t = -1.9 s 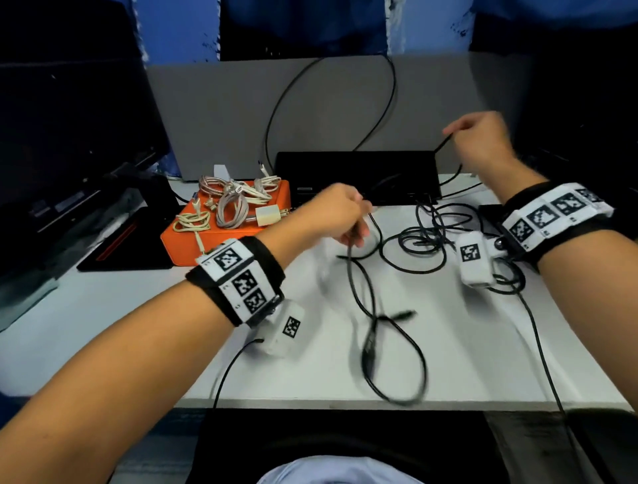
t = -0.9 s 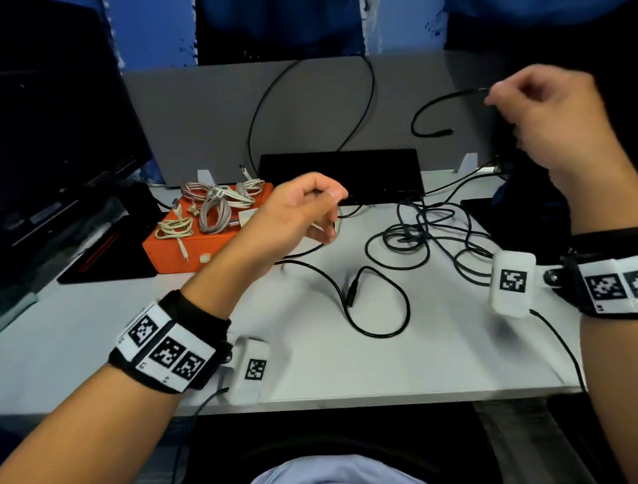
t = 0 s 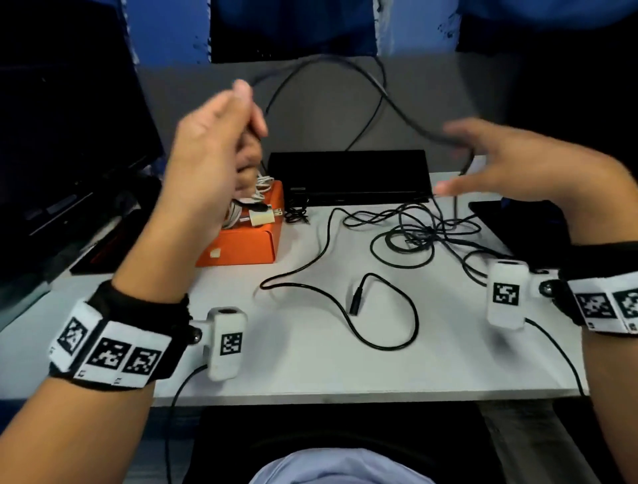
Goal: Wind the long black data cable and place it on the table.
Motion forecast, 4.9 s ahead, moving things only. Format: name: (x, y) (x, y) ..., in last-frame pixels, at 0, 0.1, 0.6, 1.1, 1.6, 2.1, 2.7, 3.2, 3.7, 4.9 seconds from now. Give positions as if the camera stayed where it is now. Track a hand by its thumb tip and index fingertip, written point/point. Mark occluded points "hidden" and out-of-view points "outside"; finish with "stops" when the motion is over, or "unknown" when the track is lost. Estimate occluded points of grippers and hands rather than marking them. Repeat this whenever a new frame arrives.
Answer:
long black data cable: (399, 200) (388, 206) (344, 89) (321, 233) (335, 161) (347, 136) (346, 189) (283, 110) (328, 187) (247, 106)
thin tangled black cable: (419, 237) (419, 237) (419, 237) (419, 237) (419, 237) (419, 237) (419, 237) (419, 237) (419, 237) (399, 265)
left hand: (241, 90)/(260, 135) (293, 122)/(303, 167) (278, 112)/(301, 137) (313, 136)/(344, 149) (321, 149)/(349, 188) (315, 130)/(339, 161) (334, 147)/(344, 173) (239, 80)/(269, 53) (325, 164)/(351, 184) (150, 74)/(170, 61)
right hand: (429, 192)/(441, 137) (406, 170)/(438, 61) (400, 91)/(391, 105) (327, 238)/(332, 253) (348, 139)/(366, 184) (385, 89)/(364, 124) (342, 142)/(367, 187) (362, 150)/(332, 129) (352, 162)/(361, 163) (353, 206)/(348, 211)

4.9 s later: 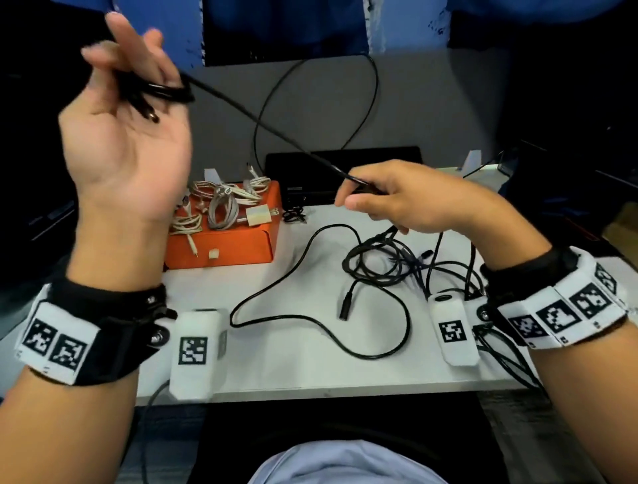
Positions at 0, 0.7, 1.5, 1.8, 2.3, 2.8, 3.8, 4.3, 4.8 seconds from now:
long black data cable: (239, 108) (317, 184) (216, 120) (228, 122) (238, 129) (261, 144) (236, 123) (273, 146) (281, 162)
thin tangled black cable: (394, 259) (397, 287) (368, 289) (372, 296) (440, 234) (443, 234) (452, 254) (442, 242) (442, 242)
left hand: (144, 79)/(163, 66) (302, 181)/(317, 202) (183, 85)/(209, 94) (204, 91)/(230, 100) (209, 103)/(233, 110) (241, 125)/(264, 140) (223, 85)/(242, 100) (268, 127)/(283, 142) (278, 142)/(292, 157)
right hand: (347, 203)/(343, 208) (371, 163)/(378, 172) (396, 189)/(414, 205) (338, 305)/(350, 291) (456, 164)/(449, 176) (429, 210)/(421, 177) (407, 249)/(430, 263) (438, 134)/(426, 86) (344, 368)/(317, 292)

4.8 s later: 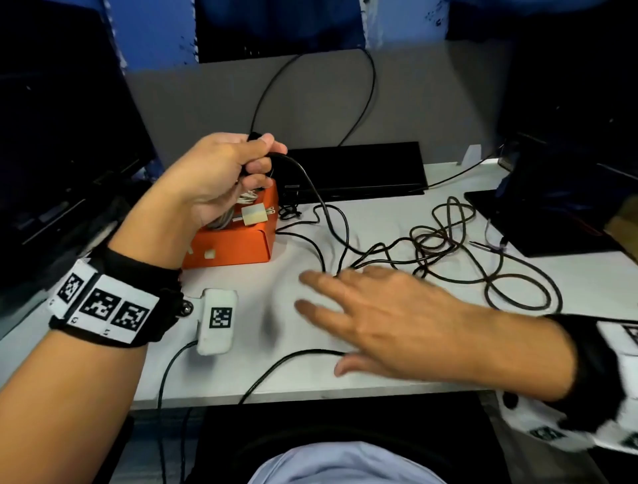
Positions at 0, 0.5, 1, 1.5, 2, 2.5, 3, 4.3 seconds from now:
long black data cable: (274, 160) (275, 163) (277, 176) (271, 186) (254, 150) (162, 88) (171, 100) (322, 181)
thin tangled black cable: (439, 242) (439, 242) (439, 242) (439, 242) (424, 239) (426, 238) (431, 238) (401, 285)
left hand: (270, 140)/(285, 155) (260, 144)/(276, 157) (254, 155)/(270, 167) (267, 173)/(253, 194) (235, 128)/(237, 158) (99, 37)/(126, 74) (112, 65)/(135, 91) (304, 128)/(315, 174)
right hand: (340, 370)/(313, 293) (350, 247)/(365, 247) (475, 141)/(489, 152) (357, 231)/(366, 239) (422, 184)/(423, 193) (386, 204)/(393, 208) (440, 159)/(447, 150) (321, 132)/(327, 175)

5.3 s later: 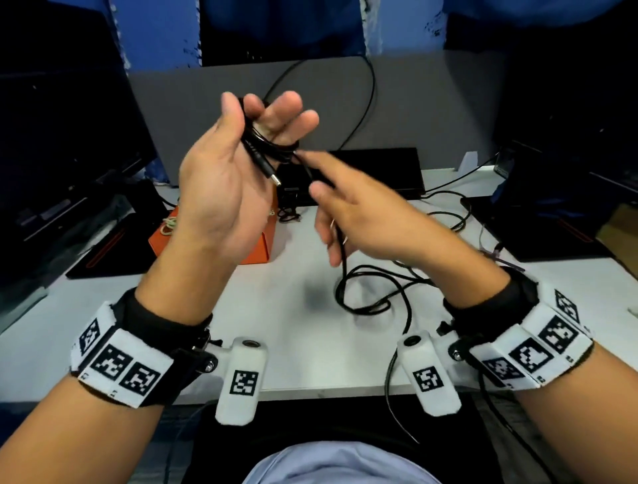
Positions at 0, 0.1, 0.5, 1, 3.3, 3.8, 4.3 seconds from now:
long black data cable: (271, 145) (278, 172) (288, 203) (335, 181) (149, 86) (195, 109) (321, 182)
left hand: (238, 102)/(267, 112) (257, 111)/(287, 133) (297, 177)/(297, 226) (309, 144)/(323, 170) unknown
right hand: (313, 184)/(291, 168) (295, 214)/(284, 211) (327, 181)/(332, 188) (339, 123)/(345, 174) (341, 227)/(350, 237) (418, 177)/(425, 143) (329, 141)/(322, 172)

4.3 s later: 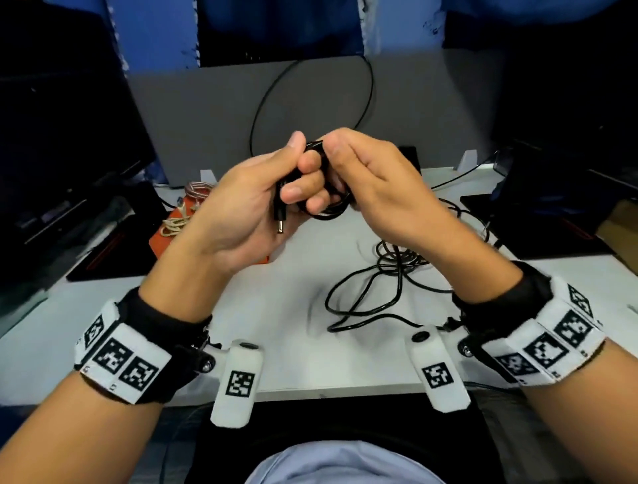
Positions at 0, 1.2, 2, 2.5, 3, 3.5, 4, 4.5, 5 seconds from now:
long black data cable: (321, 182) (331, 176) (325, 221) (257, 153) (314, 184) (290, 134) (307, 165) (307, 187) (305, 165)
left hand: (301, 141)/(310, 172) (302, 129)/(355, 154) (334, 216)/(303, 247) (237, 119)/(246, 163) (296, 129)/(322, 171) (253, 97)/(304, 103) (330, 175)/(312, 199) (294, 145)/(319, 208) (289, 116)/(313, 158)
right hand: (329, 140)/(322, 172) (343, 119)/(314, 151) (353, 226)/(349, 238) (410, 172)/(420, 100) (331, 136)/(325, 167) (330, 131)/(307, 153) (306, 249)/(308, 275) (331, 132)/(338, 177) (319, 134)/(316, 177)

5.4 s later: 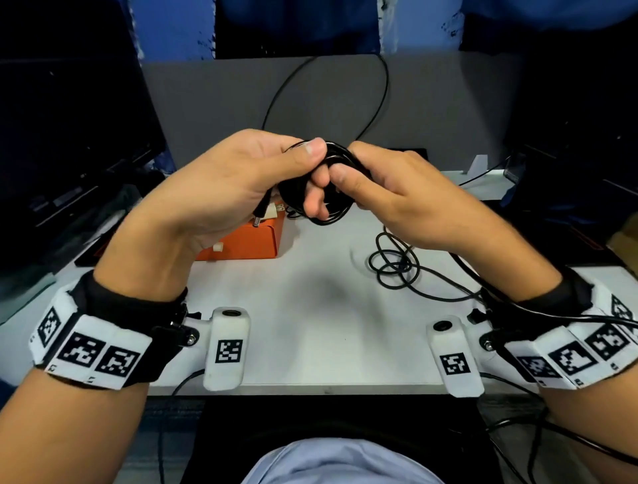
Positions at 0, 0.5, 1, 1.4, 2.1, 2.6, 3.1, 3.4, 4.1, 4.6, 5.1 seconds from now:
long black data cable: (321, 183) (274, 98) (309, 182) (329, 162) (344, 159) (341, 199) (352, 187) (347, 184) (354, 158) (297, 116) (312, 132)
left hand: (319, 145)/(321, 191) (240, 74)/(256, 82) (328, 167)/(302, 202) (309, 119)/(315, 160) (321, 135)/(350, 165) (332, 143)/(351, 196) (343, 144)/(349, 186) (332, 128)/(342, 184) (328, 121)/(347, 146) (266, 84)/(282, 110) (321, 118)/(323, 148)
right hand: (332, 167)/(344, 191) (315, 211)/(310, 205) (325, 240)/(335, 252) (363, 119)/(348, 146) (360, 123)/(345, 133) (340, 161)/(326, 165) (352, 147)/(331, 142) (347, 125)/(332, 142) (365, 107)/(361, 138) (374, 119)/(355, 135) (317, 242)/(308, 231)

